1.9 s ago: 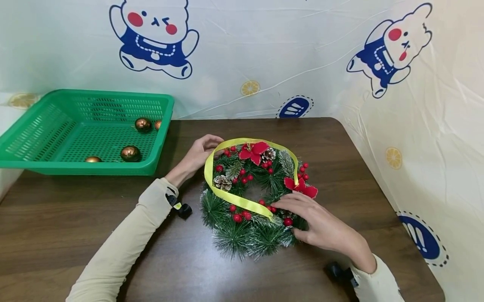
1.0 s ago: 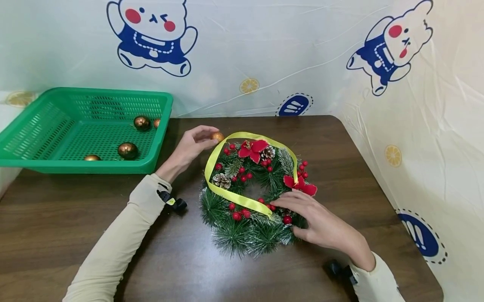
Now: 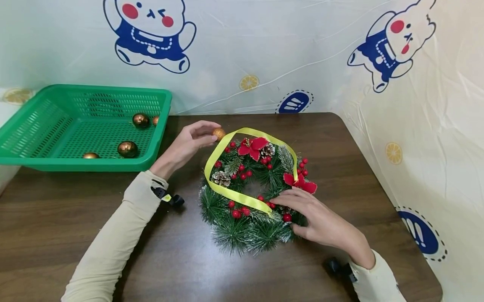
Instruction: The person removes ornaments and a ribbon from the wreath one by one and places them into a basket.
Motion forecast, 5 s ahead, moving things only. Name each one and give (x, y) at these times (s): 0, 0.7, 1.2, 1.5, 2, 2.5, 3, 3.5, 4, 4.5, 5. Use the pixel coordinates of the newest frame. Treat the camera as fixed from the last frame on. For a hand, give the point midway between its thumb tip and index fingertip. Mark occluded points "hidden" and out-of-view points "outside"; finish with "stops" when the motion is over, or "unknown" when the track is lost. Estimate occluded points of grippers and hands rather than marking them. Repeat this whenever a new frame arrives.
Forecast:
small glittery gold ball ornament: (219, 133) (217, 132) (214, 129) (211, 129) (205, 125) (200, 118) (188, 114) (167, 109) (140, 108) (115, 114) (97, 128)
left hand: (211, 133) (210, 131) (207, 128) (204, 127) (198, 123) (193, 116) (180, 111) (159, 106) (132, 104) (106, 113) (89, 126)

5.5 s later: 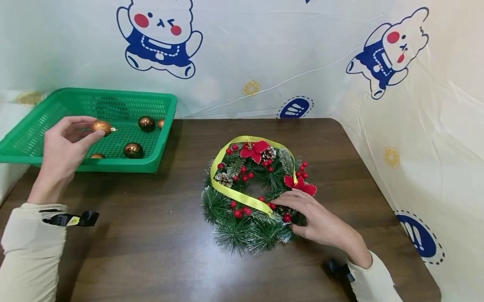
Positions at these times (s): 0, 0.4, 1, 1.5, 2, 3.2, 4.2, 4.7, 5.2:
small glittery gold ball ornament: (101, 128) (97, 129) (101, 158) stops
yellow satin ribbon: (231, 143) (231, 143) (231, 143) (231, 143) (231, 143) (231, 143) (230, 144) (229, 149) (219, 135)
left hand: (91, 127) (87, 127) (88, 127) (90, 127) (88, 124) (164, 159) (215, 191) (202, 170) (165, 144)

